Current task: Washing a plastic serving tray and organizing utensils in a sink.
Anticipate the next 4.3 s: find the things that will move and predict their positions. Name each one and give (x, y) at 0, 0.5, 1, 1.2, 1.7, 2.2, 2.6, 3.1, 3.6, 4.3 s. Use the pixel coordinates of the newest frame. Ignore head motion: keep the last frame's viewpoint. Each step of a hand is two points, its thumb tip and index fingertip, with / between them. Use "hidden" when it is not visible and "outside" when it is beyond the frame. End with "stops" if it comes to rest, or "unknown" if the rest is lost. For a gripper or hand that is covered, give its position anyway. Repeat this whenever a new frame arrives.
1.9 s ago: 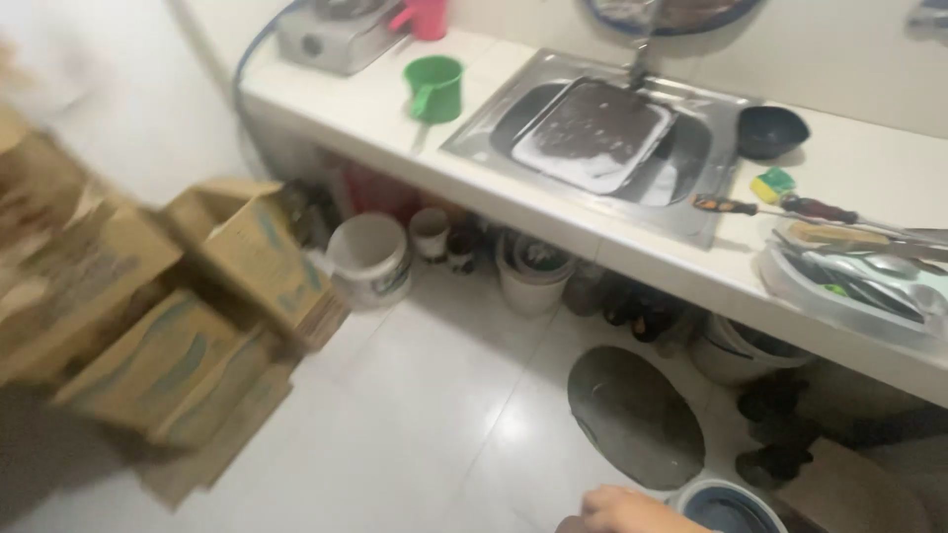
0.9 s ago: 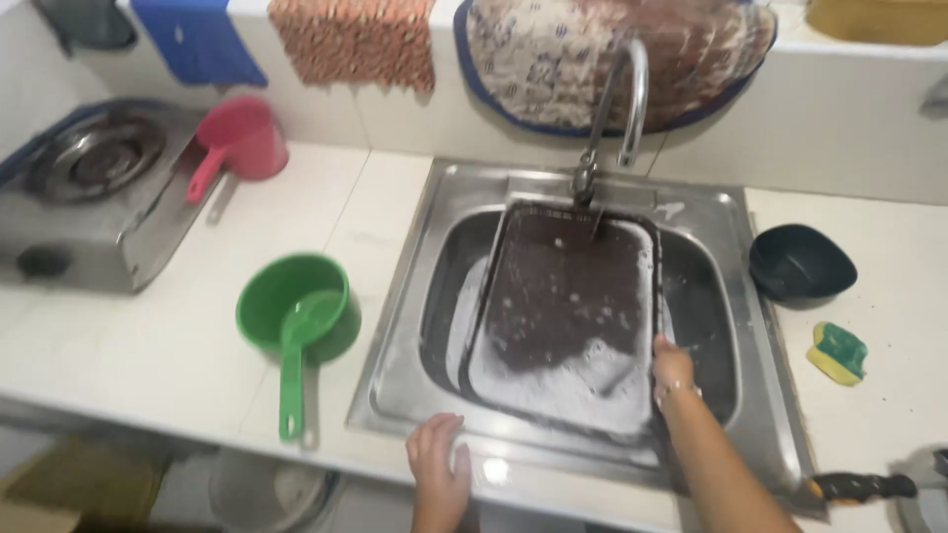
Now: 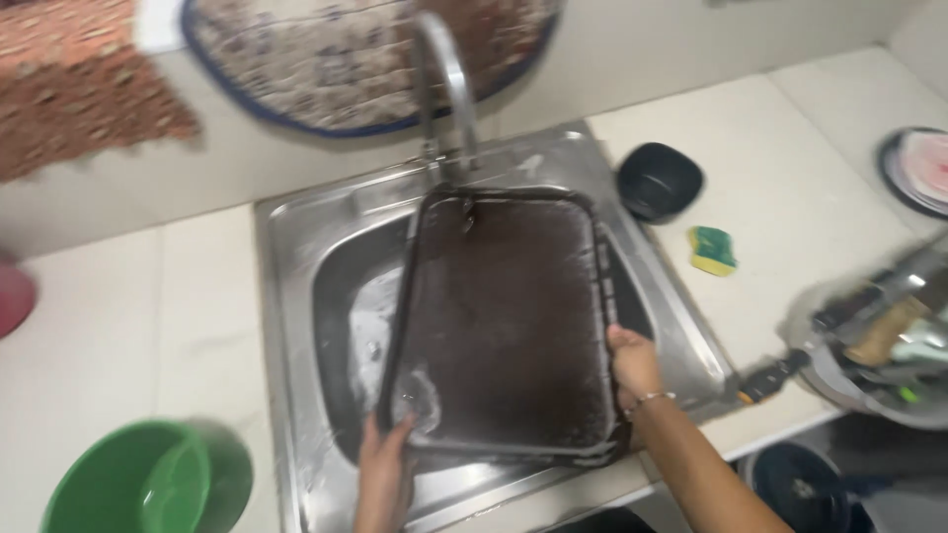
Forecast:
brown plastic serving tray: (504, 323) (476, 351) (504, 352) (496, 322) (474, 337) (505, 317) (521, 332) (507, 331) (464, 327) (411, 289)
metal faucet handle: (436, 166) (436, 166) (436, 166) (436, 166) (429, 175) (426, 191) stops
right hand: (611, 325)/(598, 333) (566, 357)/(554, 364) (604, 336)/(597, 332) (596, 320)/(585, 320) (419, 180)/(432, 161) (467, 350)/(436, 318) (441, 296)/(441, 249) (473, 370)/(440, 338) (523, 231)/(531, 222) (491, 203)/(480, 212)

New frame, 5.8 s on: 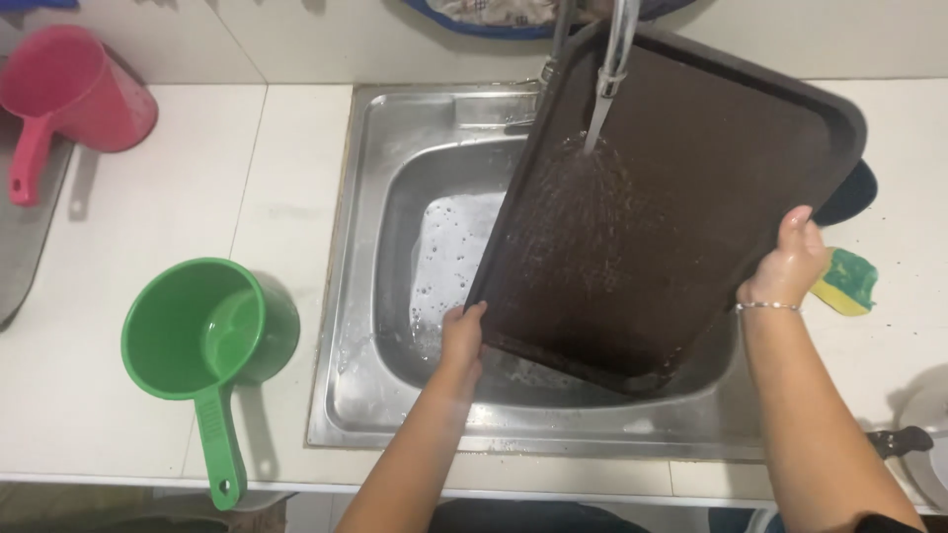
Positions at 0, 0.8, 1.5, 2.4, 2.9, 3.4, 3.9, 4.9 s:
brown plastic serving tray: (659, 207) (538, 216) (783, 231) (578, 267) (510, 258) (551, 241) (558, 224) (565, 217)
left hand: (483, 307)/(479, 307) (406, 296)/(399, 301) (605, 235)/(615, 233) (521, 261)/(539, 236) (412, 263)/(426, 234) (486, 217)/(501, 190) (510, 147)/(529, 128) (465, 117)/(433, 122)
right hand: (804, 208)/(782, 197) (680, 173)/(657, 175) (817, 331)/(845, 339) (615, 348)/(634, 323) (660, 248)/(651, 246) (675, 237)/(666, 239) (677, 263)/(659, 267) (706, 256)/(728, 256)

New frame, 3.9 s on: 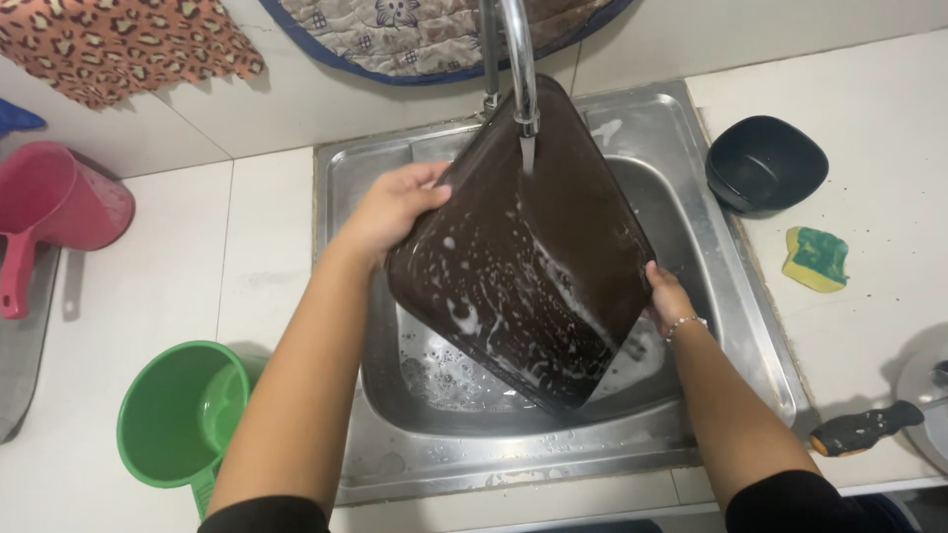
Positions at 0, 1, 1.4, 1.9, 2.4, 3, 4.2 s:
brown plastic serving tray: (521, 249) (527, 240) (549, 228) (655, 225) (632, 236) (427, 178) (486, 236)
left hand: (446, 195)/(464, 172) (411, 164)/(384, 172) (392, 211)/(381, 223) (456, 225)/(463, 240) (445, 221)/(434, 235) (285, 139)/(278, 162) (382, 182)/(354, 191)
right hand: (652, 263)/(637, 269) (674, 256)/(698, 251) (695, 193)/(728, 174) (794, 132)/(831, 102) unknown

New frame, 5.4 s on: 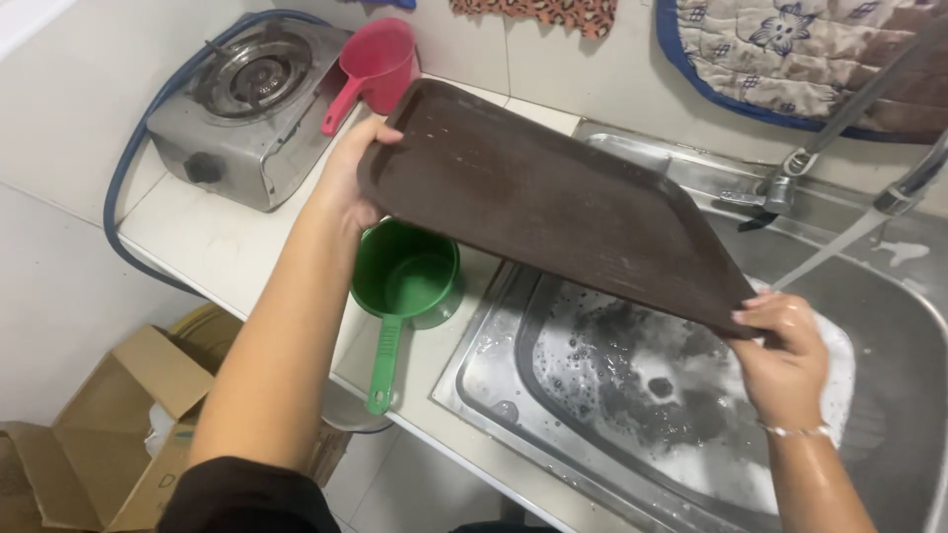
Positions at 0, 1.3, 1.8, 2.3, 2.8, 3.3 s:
brown plastic serving tray: (548, 204) hidden (499, 190) stops
yellow and green sponge: outside outside outside outside (864, 333) (831, 251)
right hand: (718, 331)/(738, 329) (661, 385)/(656, 377) outside outside outside unknown

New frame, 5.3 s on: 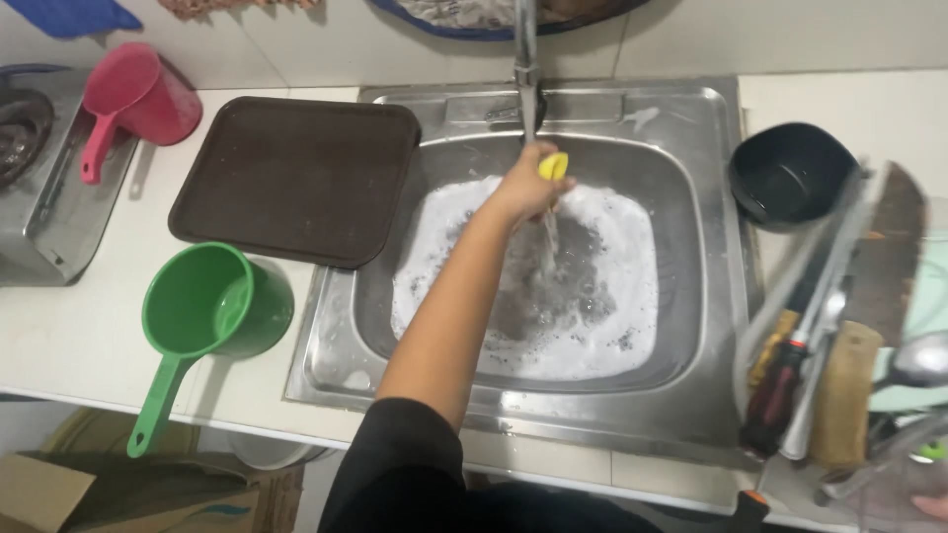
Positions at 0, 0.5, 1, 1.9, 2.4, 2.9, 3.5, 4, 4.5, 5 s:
yellow and green sponge: (552, 167) (475, 319) (394, 321) (392, 348) (304, 355) (314, 311) (336, 361) (358, 354) (405, 362) (450, 366)
clear plastic container of utensils: hidden (596, 271) (538, 235) (449, 229) (304, 212) (276, 188) (273, 181) stops
black plastic bowl: (792, 175) (792, 175) (792, 175) (792, 175) (792, 175) (792, 175) (792, 175) (792, 175) (792, 175) (552, 198)
slim metal utensil: hidden hidden hidden hidden hidden hidden hidden (444, 163) (364, 184) (364, 184)
left hand: (575, 181)/(556, 155) (500, 321)/(496, 302) (439, 303)/(449, 295) (390, 323)/(418, 322) (304, 366)/(334, 333) (299, 326)/(321, 299) (325, 359)/(351, 347) (361, 357)/(399, 349) (427, 380)/(435, 359) (455, 357)/(475, 359)

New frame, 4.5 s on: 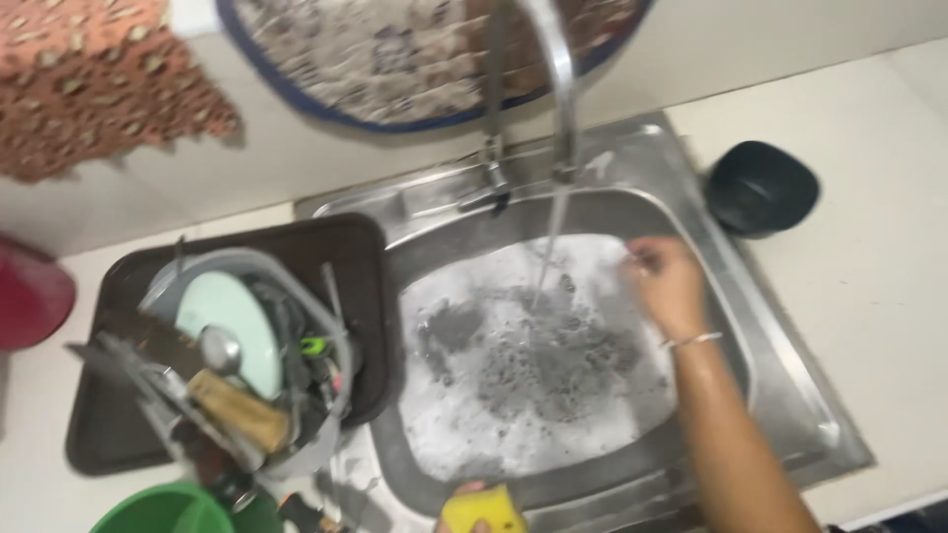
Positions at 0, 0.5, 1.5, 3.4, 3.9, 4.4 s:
yellow and green sponge: (483, 512) (544, 496) hidden (514, 207) (552, 209) (535, 313)
black plastic bowl: (761, 188) (562, 266) (330, 246) (321, 242) stops
left hand: (489, 511)/(483, 479) (527, 477)/(544, 467) (477, 405)/(480, 401) (486, 177)/(507, 195) (542, 189)/(547, 177) (540, 311)/(520, 285)
right hand: (628, 264)/(635, 248) (606, 301)/(600, 293) (360, 318)/(333, 283) unknown

